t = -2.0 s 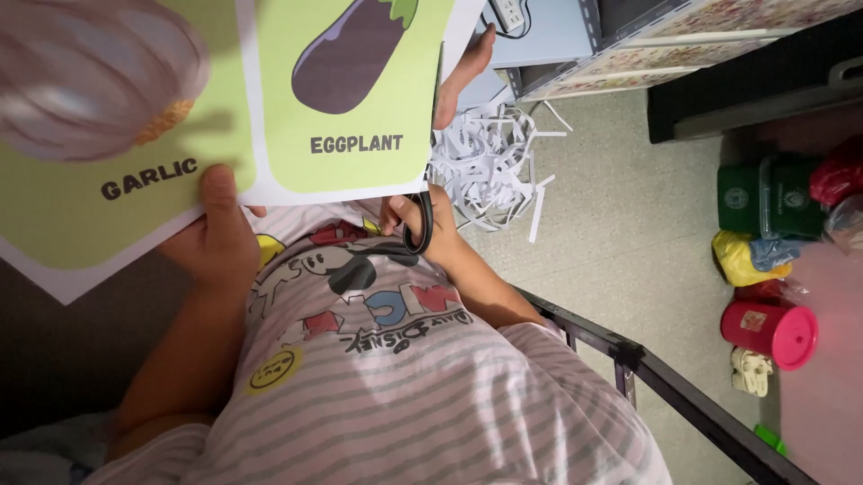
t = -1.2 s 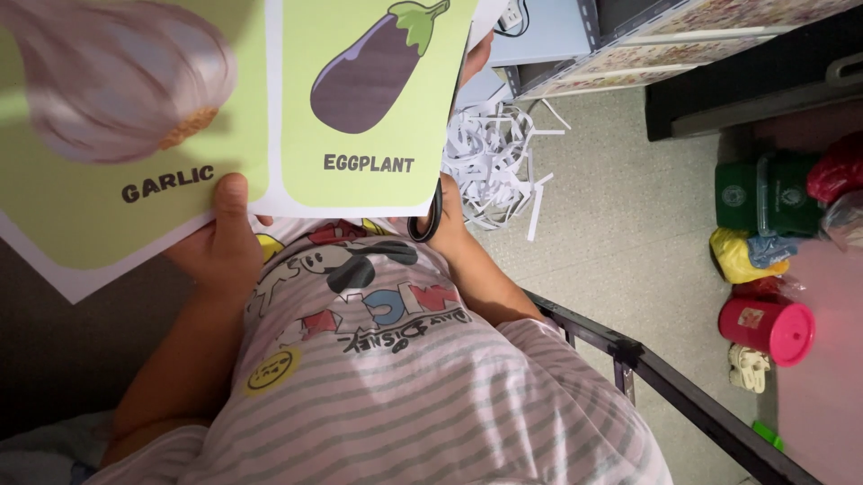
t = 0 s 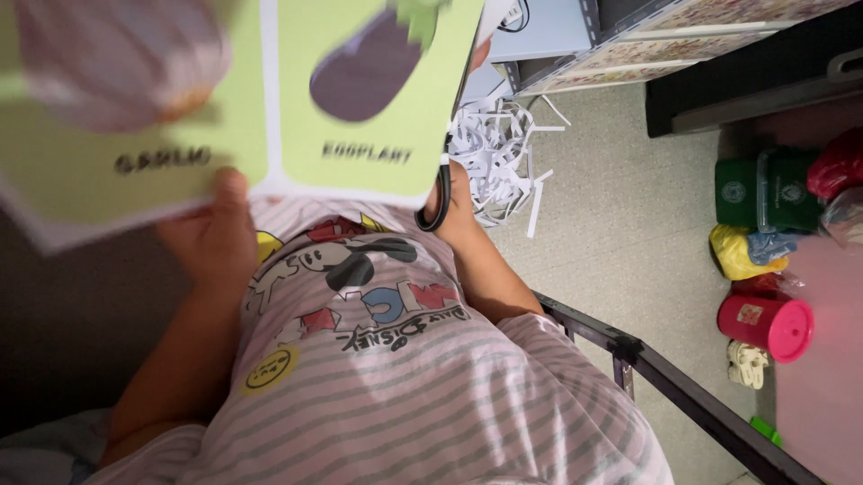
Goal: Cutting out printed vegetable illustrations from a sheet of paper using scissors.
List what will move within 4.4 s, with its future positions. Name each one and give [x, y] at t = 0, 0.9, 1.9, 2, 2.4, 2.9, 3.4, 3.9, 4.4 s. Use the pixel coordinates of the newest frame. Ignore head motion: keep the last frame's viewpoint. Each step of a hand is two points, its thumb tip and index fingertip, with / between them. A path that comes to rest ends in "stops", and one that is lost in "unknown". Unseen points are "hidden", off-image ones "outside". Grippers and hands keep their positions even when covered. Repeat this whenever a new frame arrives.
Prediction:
printed vegetable sheet (eggplant and garlic): [256, 94] [245, 73] [265, 94] [266, 94] [266, 95] [266, 94] [262, 91] [254, 86] [240, 84]
black-handled scissors: [444, 168] [396, 145] [454, 139] [454, 140] [454, 138] [454, 136] [452, 135] [448, 135] [442, 142]
left hand: [233, 172]/[211, 159] [185, 137]/[131, 113] [222, 180]/[145, 146] [225, 180]/[146, 147] [229, 183]/[153, 154] [226, 181]/[149, 149] [220, 178]/[144, 146] [205, 172]/[123, 138] [168, 159]/[72, 114]
right hand: [405, 171]/[395, 193] [375, 197]/[357, 131] [426, 193]/[399, 147] [427, 192]/[400, 146] [431, 188]/[403, 144] [439, 188]/[410, 159] [447, 189]/[408, 175] [452, 191]/[413, 184] [451, 194]/[417, 198]

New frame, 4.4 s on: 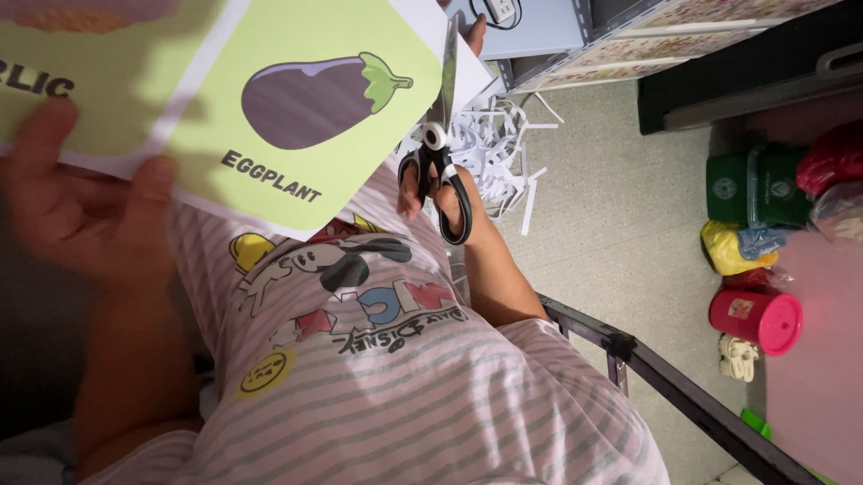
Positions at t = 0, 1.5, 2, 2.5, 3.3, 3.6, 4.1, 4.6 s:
printed vegetable sheet (eggplant and garlic): [229, 84] [200, 89] hidden hidden [215, 91] [232, 78] [231, 76] [224, 70]
black-handled scissors: [436, 141] [415, 165] [411, 170] [409, 171] [410, 170] stops
left hand: [156, 161]/[54, 115] [37, 97]/[35, 74] unknown
right hand: [445, 194]/[411, 198] [432, 214]/[429, 220] [425, 219]/[431, 225] [421, 220]/[428, 228] [432, 217]/[414, 222] [433, 213]/[409, 220] stops

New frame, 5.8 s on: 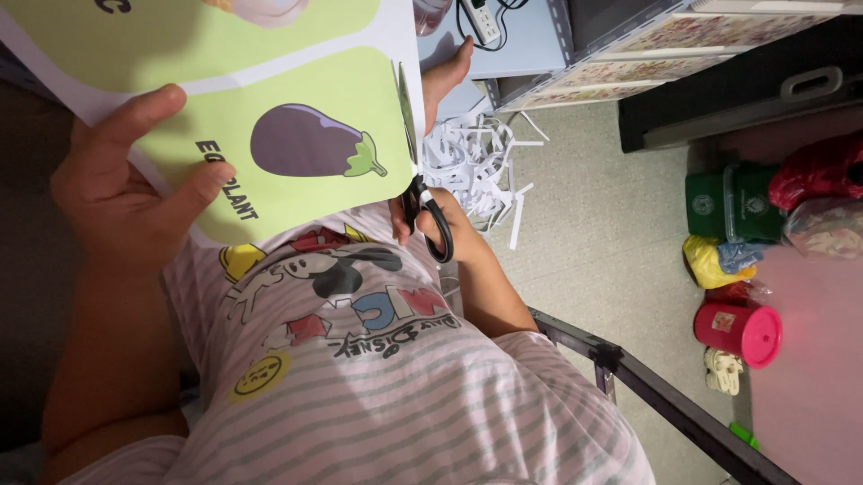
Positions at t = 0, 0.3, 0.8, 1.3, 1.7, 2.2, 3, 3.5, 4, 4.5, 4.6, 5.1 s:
printed vegetable sheet (eggplant and garlic): [249, 101] [249, 101] [275, 106] [326, 91] [269, 75] [270, 72] [244, 94] stops
black-handled scissors: [417, 178] [413, 175] [418, 168] [413, 160] [396, 152] [372, 139] stops
left hand: [225, 159]/[166, 100] [224, 159]/[162, 99] [228, 158]/[185, 88] [254, 171]/[226, 127] [239, 146]/[111, 107] [257, 152]/[213, 117] [311, 164]/[255, 124] [310, 164]/[254, 124] [311, 165]/[256, 126] [303, 162]/[251, 123] [298, 160]/[251, 125] [290, 159]/[245, 122]
right hand: [424, 219]/[401, 231] [417, 217]/[410, 229] [431, 216]/[404, 234] [412, 203]/[380, 221] [387, 187]/[355, 217] [369, 167]/[339, 202] [366, 171]/[338, 199] [372, 171]/[340, 196] [370, 170]/[339, 197] [377, 172]/[349, 198] [380, 176]/[353, 198] [383, 179]/[359, 200]

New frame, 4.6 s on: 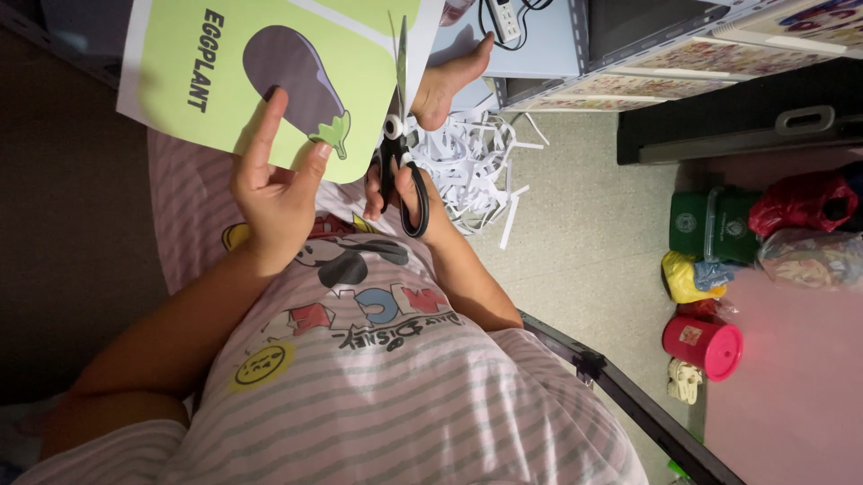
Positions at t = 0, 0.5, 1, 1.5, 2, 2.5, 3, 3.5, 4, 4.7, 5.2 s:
printed vegetable sheet (eggplant and garlic): [274, 71] [270, 71] [262, 72] [249, 69] [249, 69] [255, 71] [252, 76] stops
black-handled scissors: [394, 132] [394, 134] [390, 139] [385, 144] [379, 153] [374, 159] [366, 163] [364, 166] stops
left hand: [321, 145]/[278, 103] [313, 143]/[272, 99] [294, 133]/[257, 94] [277, 119]/[239, 85] [253, 113]/[216, 70] [229, 106]/[194, 64] [242, 124]/[189, 62] [232, 123]/[179, 55] stops
right hand: [406, 171]/[371, 188] [408, 173]/[377, 192] [408, 178]/[381, 198] [405, 183]/[383, 208] [400, 193]/[386, 216] [394, 199]/[384, 220] [388, 201]/[373, 224] [387, 206]/[377, 224] [384, 210]/[381, 223] [383, 207]/[377, 222] [371, 205]/[375, 222]

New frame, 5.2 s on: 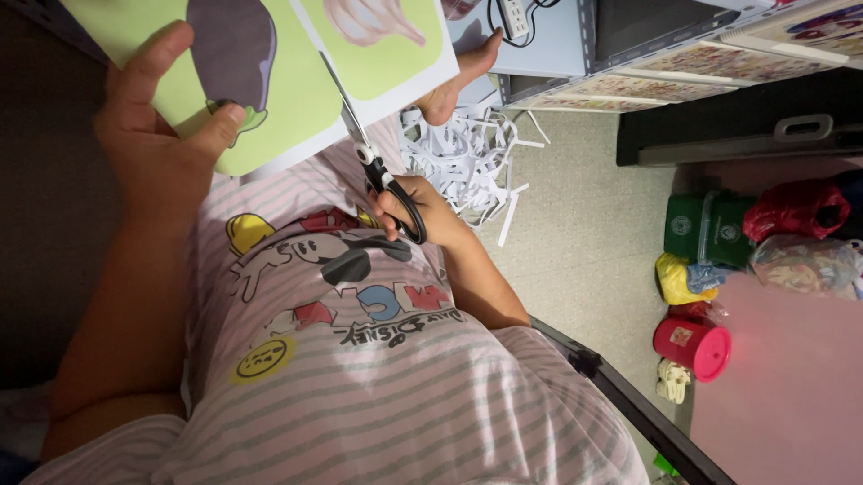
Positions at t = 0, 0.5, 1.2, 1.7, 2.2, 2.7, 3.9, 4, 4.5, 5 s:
printed vegetable sheet (eggplant and garlic): [262, 65] [271, 67] [278, 73] [270, 74] [282, 82] [274, 86] [272, 106] [262, 113] [272, 133] [281, 137]
black-handled scissors: [365, 156] [359, 142] [364, 139] [358, 141] [370, 146] [367, 139] [367, 123] [368, 124] [379, 128] [384, 126]
left hand: [234, 108]/[189, 36] [241, 115]/[202, 43] [255, 129]/[220, 58] [245, 115]/[184, 29] [262, 137]/[210, 54] [262, 140]/[212, 56] [266, 170]/[229, 93] [256, 176]/[223, 98] [268, 198]/[240, 117] [273, 202]/[248, 123]
right hand: [377, 197]/[380, 215] [367, 185]/[375, 206] [360, 181]/[368, 200] [355, 185]/[370, 204] [355, 181]/[365, 211] [356, 181]/[363, 199] [364, 169]/[369, 190] [369, 178]/[366, 198] [374, 185]/[374, 200] [378, 179]/[375, 185]

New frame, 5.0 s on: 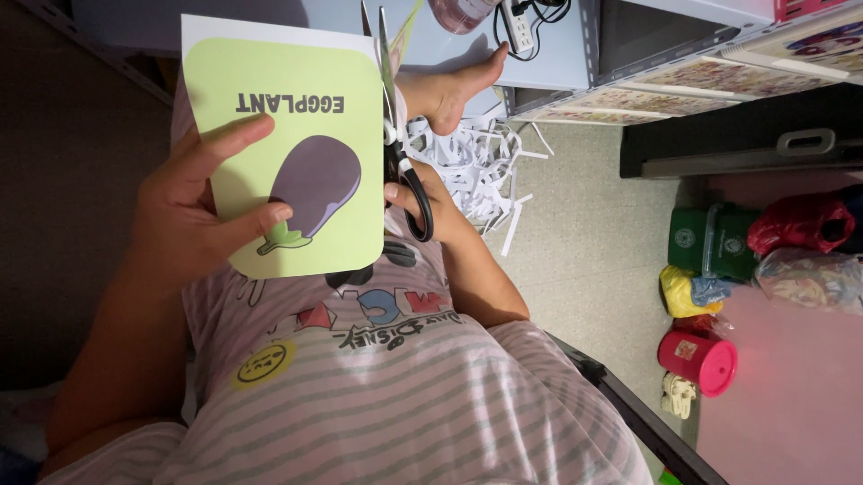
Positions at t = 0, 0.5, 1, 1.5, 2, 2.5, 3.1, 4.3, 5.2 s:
printed vegetable sheet (eggplant and garlic): [293, 144] [290, 142] [285, 140] [275, 139] [263, 139] [254, 141] [234, 135] [206, 125] [191, 127]
black-handled scissors: [391, 135] [391, 136] [392, 139] [393, 144] [390, 149] [390, 153] [388, 156] [386, 163] [386, 171]
left hand: [283, 207]/[262, 131] [281, 205]/[262, 129] [273, 205]/[261, 125] [256, 200]/[250, 115] [235, 195]/[232, 110] [223, 195]/[223, 109] [198, 175]/[191, 92] [153, 150]/[144, 73] [135, 143]/[137, 66]
right hand: [385, 186]/[382, 193] [387, 187]/[384, 213] [395, 190]/[388, 198] [399, 194]/[394, 202] [402, 200]/[407, 208] [400, 202]/[407, 212] [400, 204]/[408, 214] [401, 210]/[412, 218] [400, 215]/[409, 217]

